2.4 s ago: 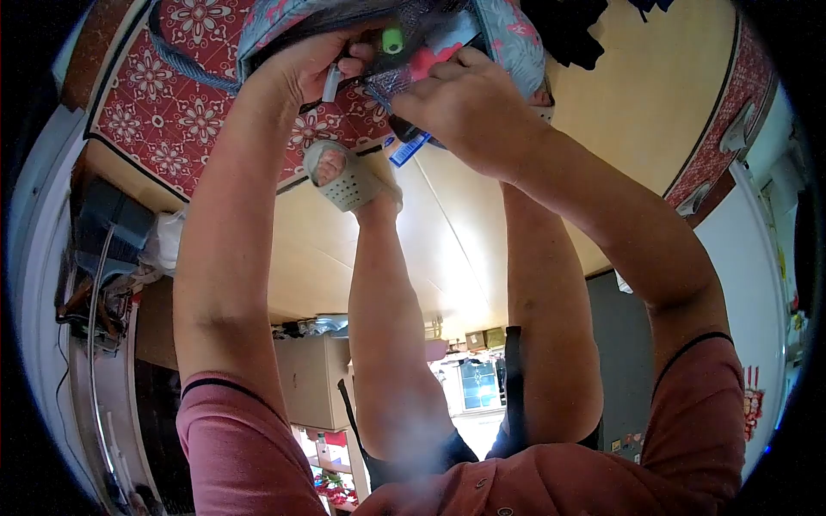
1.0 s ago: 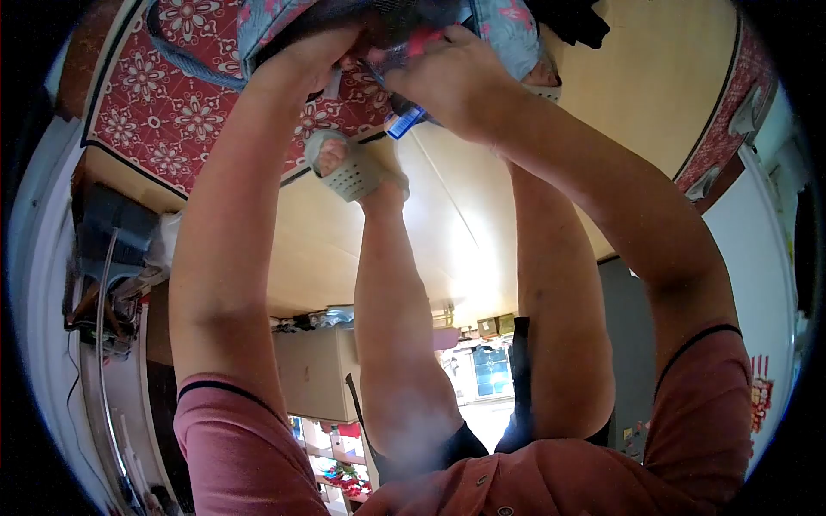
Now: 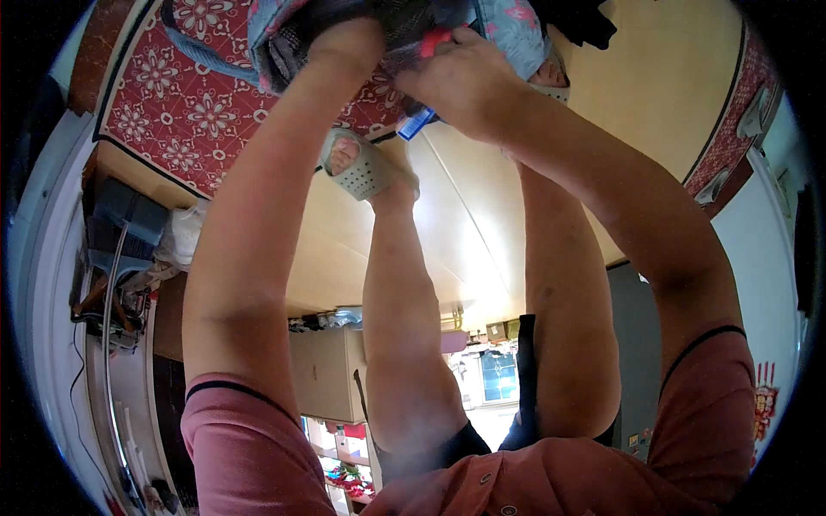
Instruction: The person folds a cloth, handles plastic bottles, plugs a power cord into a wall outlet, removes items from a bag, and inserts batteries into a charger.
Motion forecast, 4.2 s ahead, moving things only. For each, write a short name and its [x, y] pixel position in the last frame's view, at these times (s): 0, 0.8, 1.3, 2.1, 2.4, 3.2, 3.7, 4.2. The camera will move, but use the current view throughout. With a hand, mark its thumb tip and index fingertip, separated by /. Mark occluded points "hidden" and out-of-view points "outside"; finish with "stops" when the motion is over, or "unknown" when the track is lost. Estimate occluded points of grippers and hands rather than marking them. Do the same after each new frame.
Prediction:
grey-blue bag with pink pattern: [394, 36] [393, 24] [389, 28] [387, 20] [388, 22] [393, 2] stops
green battery: hidden hidden hidden hidden hidden [455, 290] outside outside
green battery: hidden hidden hidden [436, 11] [445, 33] [499, 290] outside outside
purple battery: hidden hidden hidden hidden hidden [533, 227] outside outside
green battery: hidden hidden hidden [456, 5] [469, 24] [550, 264] outside outside
purple battery: hidden hidden hidden [472, 12] [488, 35] [564, 295] outside outside
left hand: [367, 43]/[362, 40] outside outside outside [408, 22]/[409, 36] [470, 308]/[477, 241] outside outside
right hand: [436, 91]/[417, 90] [402, 52]/[392, 42] outside outside [430, 0]/outside [507, 278]/[485, 216] outside outside

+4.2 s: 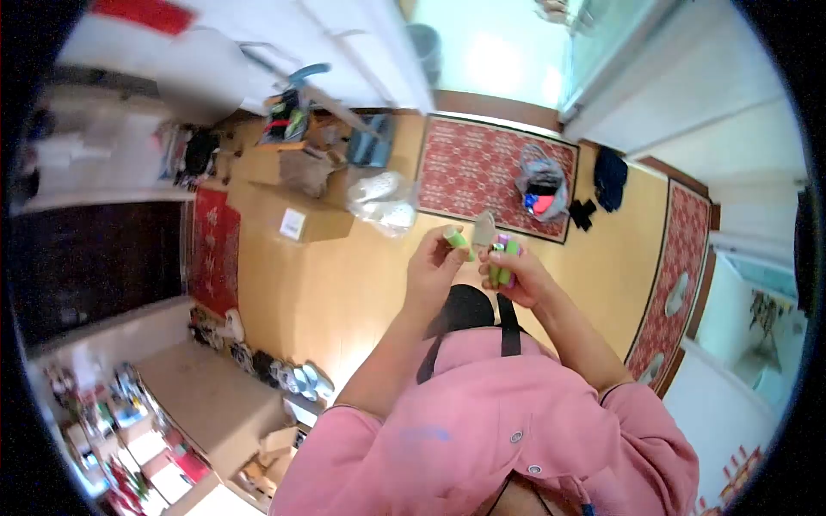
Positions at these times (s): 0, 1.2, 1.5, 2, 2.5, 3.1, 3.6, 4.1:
green battery: [458, 241] [183, 271] [174, 201] [217, 138] [263, 116] stops
green battery: [496, 264] [229, 288] [215, 221] [244, 166] hidden hidden hidden hidden
purple battery: [502, 243] [229, 273] [217, 207] [248, 160] hidden hidden hidden hidden
green battery: [508, 262] [232, 288] [218, 219] [246, 166] hidden hidden hidden hidden
purple battery: [512, 277] [236, 293] [220, 221] [249, 164] hidden hidden hidden hidden
left hand: [464, 253]/[459, 234] [203, 271]/[199, 260] [190, 207]/[191, 198] [223, 145]/[226, 141] [269, 117]/[269, 117] [272, 119]/[271, 118] stops
right hand: [493, 256]/[491, 245] [224, 284]/[229, 274] [210, 218]/[218, 210] [239, 167]/[247, 164] [276, 138]/[278, 131] [280, 131]/[279, 124] [290, 129]/[293, 123] [277, 140]/[277, 136]

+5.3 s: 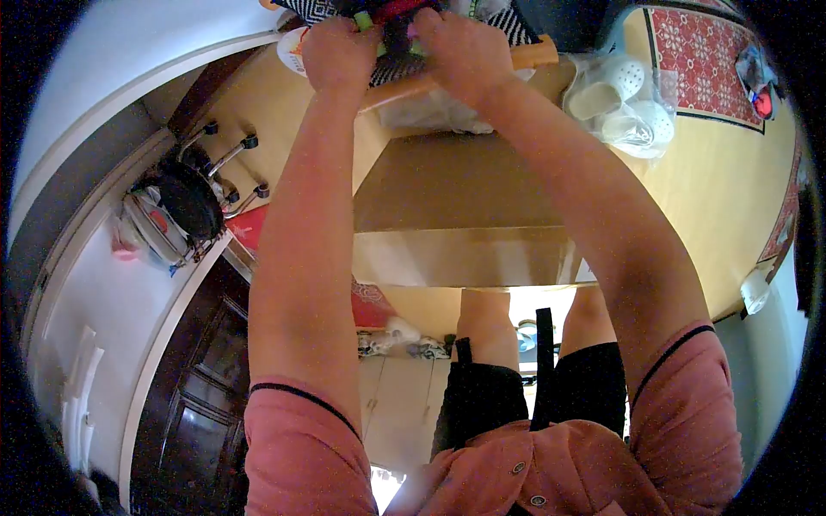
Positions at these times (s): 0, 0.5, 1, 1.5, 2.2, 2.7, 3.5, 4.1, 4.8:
green battery: hidden hidden hidden hidden [479, 47] [449, 103] [339, 15] [361, 12] [373, 16]
purple battery: hidden hidden hidden hidden [496, 9] [473, 88] hidden hidden hidden
green battery: hidden hidden hidden hidden [506, 42] [495, 117] hidden hidden hidden
purple battery: hidden hidden hidden hidden [519, 69] [511, 118] hidden hidden hidden
left hand: [379, 30]/[355, 41] [361, 31]/[342, 34] [360, 46]/[351, 39] [338, 35]/[343, 28] [402, 58]/[396, 37] [447, 123]/[429, 87] [349, 11]/[333, 17] [375, 18]/[357, 23] [379, 25]/[358, 32]
right hand: [420, 42]/[425, 28] [423, 42]/[428, 28] outside outside [483, 25]/[467, 12] [469, 120]/[437, 83] [428, 57]/[408, 35] [428, 50]/[425, 41] [427, 50]/[422, 38]

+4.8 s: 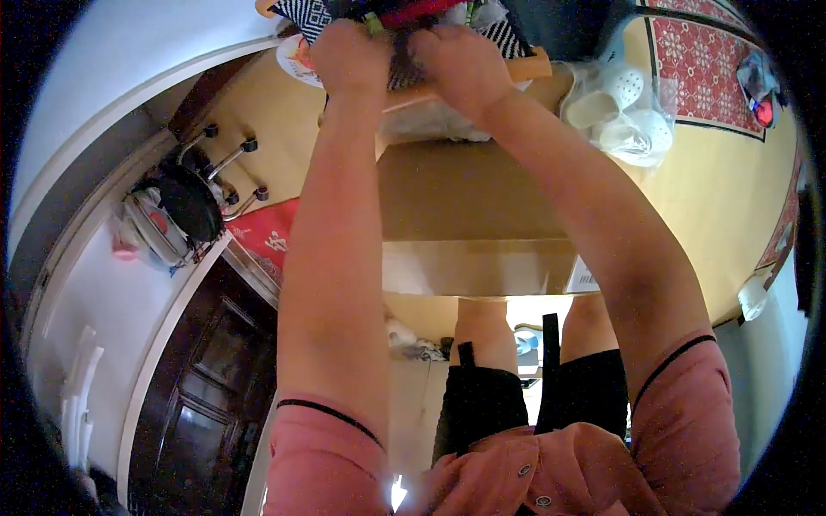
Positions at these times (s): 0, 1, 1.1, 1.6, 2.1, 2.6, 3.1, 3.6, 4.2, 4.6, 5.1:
green battery: [374, 26] [358, 37] stops
purple battery: hidden hidden hidden hidden [489, 110] [355, 24] [375, 12] [386, 20] [389, 19] [393, 29] [393, 29]
green battery: hidden hidden hidden [446, 52] [511, 134] hidden hidden hidden hidden hidden [493, 90]
purple battery: hidden hidden hidden hidden [527, 148] hidden hidden hidden hidden hidden [527, 122]
left hand: [380, 35]/[359, 41] [362, 43]/[342, 41] [362, 42]/[342, 40] [360, 54]/[348, 47] [488, 124]/[477, 104] [358, 15]/[360, 29] [381, 5]/[368, 18] [400, 24]/[380, 37] [394, 18]/[375, 37] [409, 60]/[397, 57] [441, 78]/[414, 51]
right hand: [427, 62]/[423, 50] [430, 61]/[424, 52] [429, 61]/[423, 52] [432, 60]/[422, 37] [485, 124]/[465, 78] [453, 71]/[433, 43] [451, 67]/[436, 53] [448, 67]/[438, 58] [443, 64]/[436, 56] [437, 70]/[430, 47] [482, 108]/[473, 76]

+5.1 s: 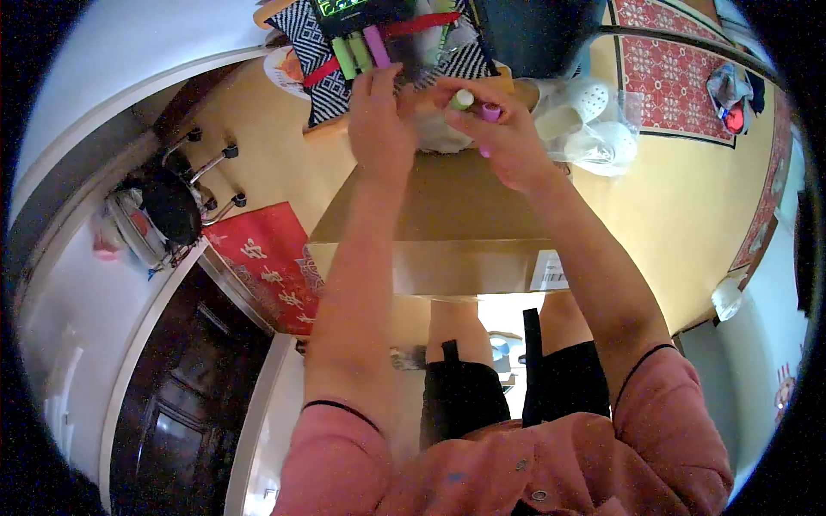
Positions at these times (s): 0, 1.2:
green battery: [461, 102] [486, 122]
purple battery: [489, 129] [445, 133]
left hand: [417, 92]/[395, 68] [449, 157]/[436, 136]
right hand: [451, 117]/[444, 90] [459, 118]/[446, 111]

